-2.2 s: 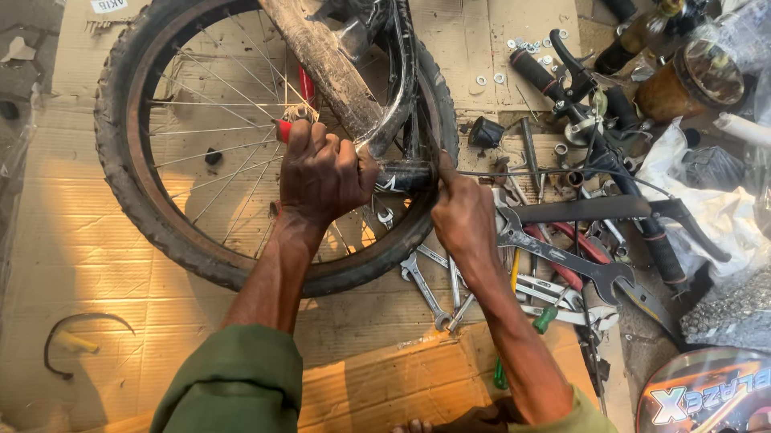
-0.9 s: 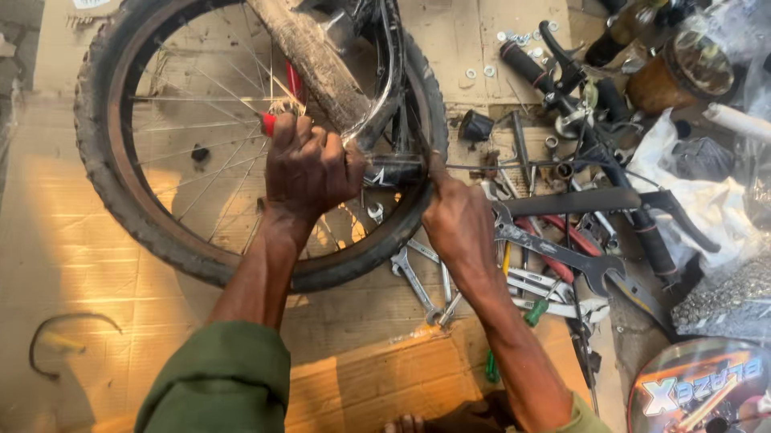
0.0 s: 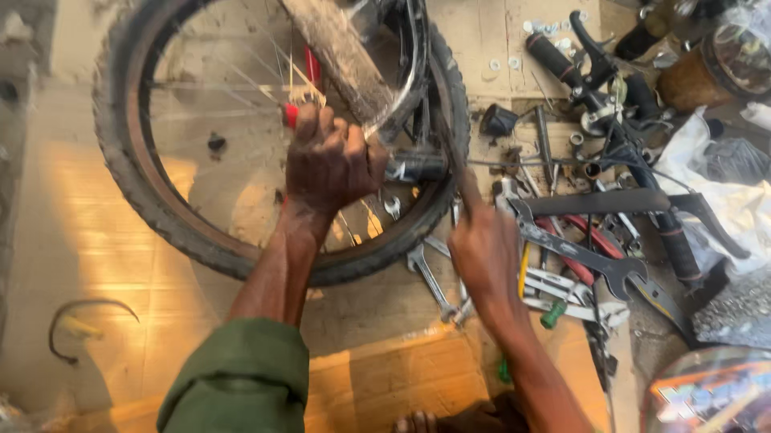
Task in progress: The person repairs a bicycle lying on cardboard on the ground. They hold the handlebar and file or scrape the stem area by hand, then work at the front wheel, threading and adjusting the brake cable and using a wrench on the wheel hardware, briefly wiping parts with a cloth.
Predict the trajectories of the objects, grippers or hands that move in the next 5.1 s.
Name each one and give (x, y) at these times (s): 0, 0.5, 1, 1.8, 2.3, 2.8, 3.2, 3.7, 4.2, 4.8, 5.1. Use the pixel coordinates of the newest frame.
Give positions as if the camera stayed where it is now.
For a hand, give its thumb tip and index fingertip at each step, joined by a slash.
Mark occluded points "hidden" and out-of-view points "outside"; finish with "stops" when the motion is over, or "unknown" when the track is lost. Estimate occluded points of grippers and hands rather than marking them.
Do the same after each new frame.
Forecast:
flat metal hand file: (448, 144) (448, 119) (443, 120) (449, 155) (448, 130) (454, 157) (449, 140) (447, 129) (450, 136) (452, 153) (451, 151)
left hand: (372, 136)/(349, 151) (369, 140)/(352, 144) (372, 142)/(350, 155) (370, 139)/(350, 147) (367, 134)/(353, 128) (369, 136)/(347, 152) (369, 134)/(348, 149) (371, 138)/(348, 154) (367, 138)/(347, 150) stops
right hand: (466, 201)/(461, 154) (461, 189)/(460, 164) (458, 206)/(461, 149) (466, 222)/(465, 161) (466, 215)/(467, 167) (462, 212)/(465, 161) (462, 207)/(464, 170) (458, 202)/(463, 151) (459, 205)/(462, 150) (459, 214)/(463, 157) (461, 205)/(464, 149)

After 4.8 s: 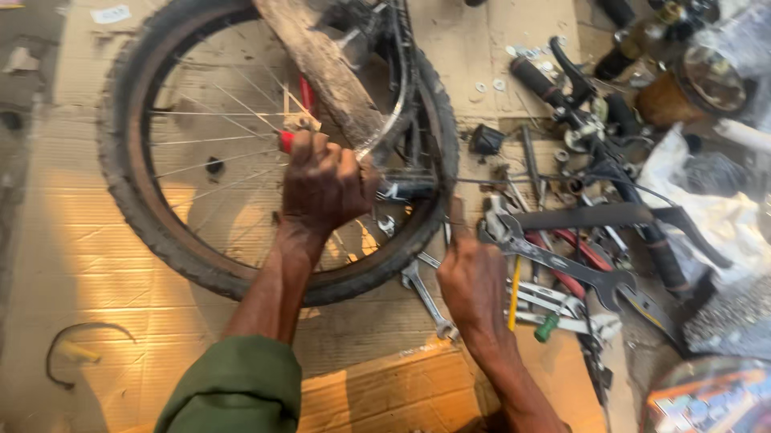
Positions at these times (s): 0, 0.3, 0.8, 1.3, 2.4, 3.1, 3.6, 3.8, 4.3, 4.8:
flat metal hand file: (443, 171) (443, 169) (436, 146) (442, 174) (445, 170) (443, 177) (435, 154) (439, 160) (442, 164) (434, 144)
right hand: (452, 230)/(454, 175) (454, 221)/(454, 167) (449, 227)/(454, 171) (460, 245)/(461, 191) (456, 231)/(456, 172) (458, 238)/(460, 208) (448, 221)/(451, 172) (449, 222)/(452, 169) (448, 221)/(450, 176) (449, 218)/(448, 179)

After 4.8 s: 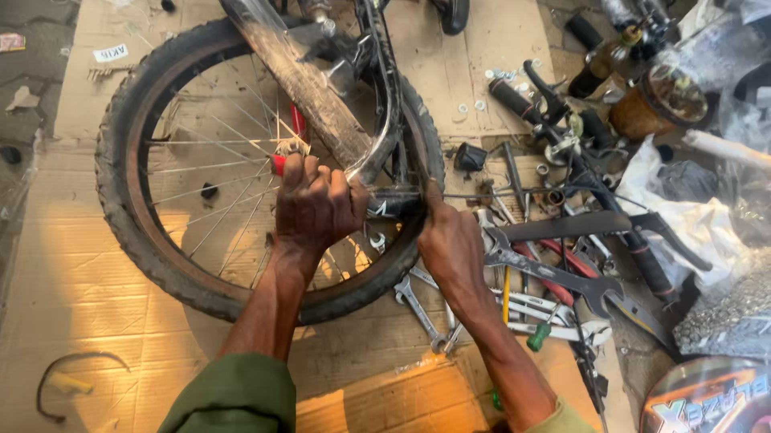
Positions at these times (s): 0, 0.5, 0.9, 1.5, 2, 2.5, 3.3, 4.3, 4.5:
flat metal hand file: (422, 162) (424, 166) (424, 167) (426, 178) (423, 158) (435, 184) (434, 191) (427, 170) (426, 173)
right hand: (440, 233)/(436, 195) (440, 230)/(437, 184) (437, 220)/(434, 182) (440, 236)/(441, 192) (435, 218)/(436, 193) (447, 237)/(444, 193) (443, 239)/(444, 192) (444, 244)/(443, 192) (438, 230)/(437, 193)

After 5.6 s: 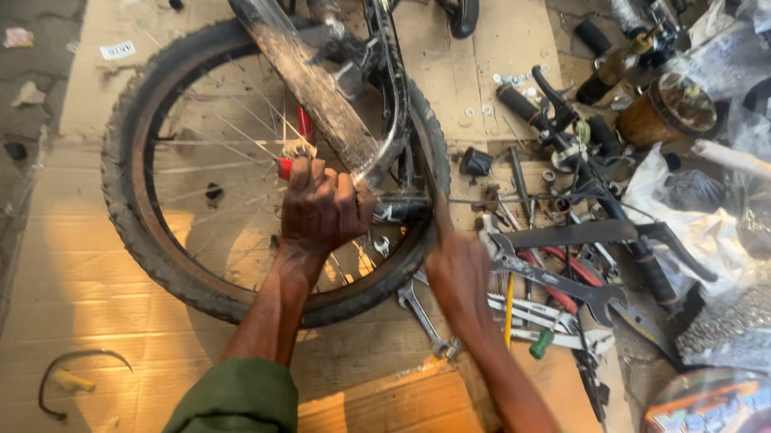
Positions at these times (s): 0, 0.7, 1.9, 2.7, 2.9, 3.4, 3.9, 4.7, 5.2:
flat metal hand file: (430, 178) (432, 186) (478, 219) (429, 204) (428, 191) (422, 162) (432, 186) (439, 180) (426, 159)
left hand: (360, 182)/(339, 201) (359, 181)/(340, 199) (355, 185)/(337, 192) (348, 185)/(325, 208) (349, 185)/(326, 207) (359, 184)/(340, 201) (360, 180)/(340, 196) (368, 181)/(351, 185) (364, 180)/(347, 181)
right hand: (444, 237)/(445, 192) (447, 240)/(446, 186) (475, 282)/(492, 249) (443, 279)/(450, 237) (442, 259)/(446, 207) (439, 225)/(441, 174) (451, 253)/(454, 201) (447, 252)/(449, 196) (445, 222)/(440, 184)

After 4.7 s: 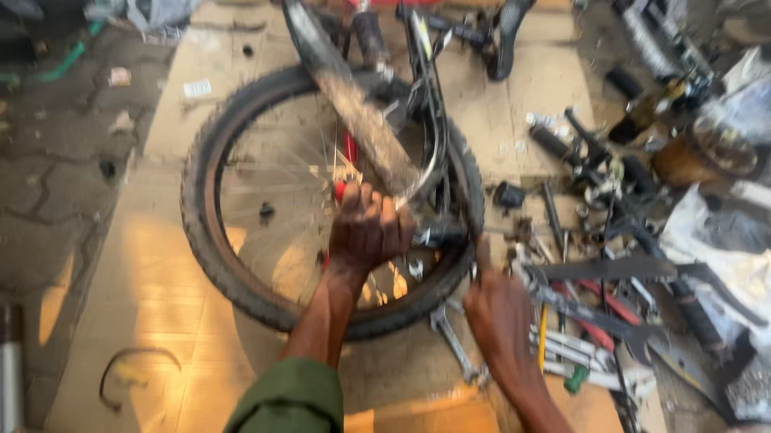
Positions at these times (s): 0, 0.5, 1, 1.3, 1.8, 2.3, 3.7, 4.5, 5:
flat metal hand file: (472, 212) (460, 191) (467, 221) (469, 219) (465, 211) (459, 192) (465, 210) (464, 210) (466, 218)
right hand: (477, 283)/(481, 227) (477, 252)/(473, 216) (482, 279)/(482, 238) (483, 284)/(484, 235) (479, 272)/(480, 226) (476, 259)/(474, 218) (480, 285)/(479, 240) (484, 290)/(484, 242) (477, 272)/(477, 224)

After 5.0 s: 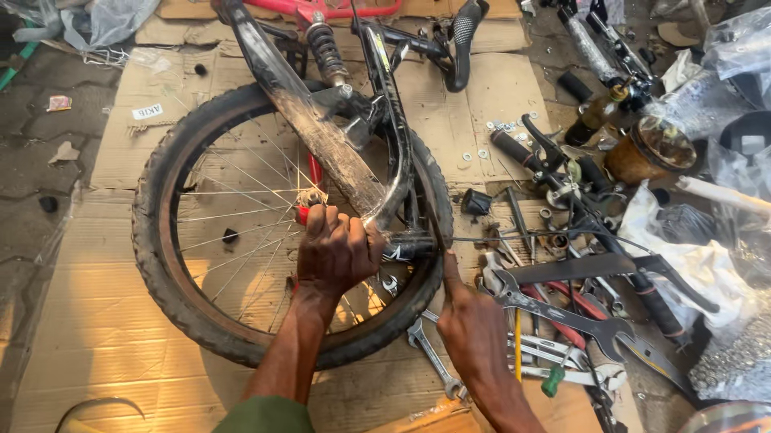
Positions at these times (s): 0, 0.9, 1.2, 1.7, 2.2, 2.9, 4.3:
flat metal hand file: (436, 226) (427, 201) (440, 228) (431, 206) (443, 244) (508, 264) (443, 293)
dark brown cloth: hidden hidden hidden hidden hidden outside (481, 389)
left hand: (369, 224)/(353, 230) (370, 223)/(355, 221) (371, 226)/(354, 236) (372, 223)/(356, 227) (371, 222)/(353, 237) (379, 218)/(359, 220) (462, 326)/(459, 335)
right hand: (451, 278)/(448, 231) (448, 259)/(445, 219) (464, 294)/(457, 248) (448, 266)/(444, 223) (459, 302)/(458, 249) (524, 353)/(527, 319) (473, 405)/(481, 359)

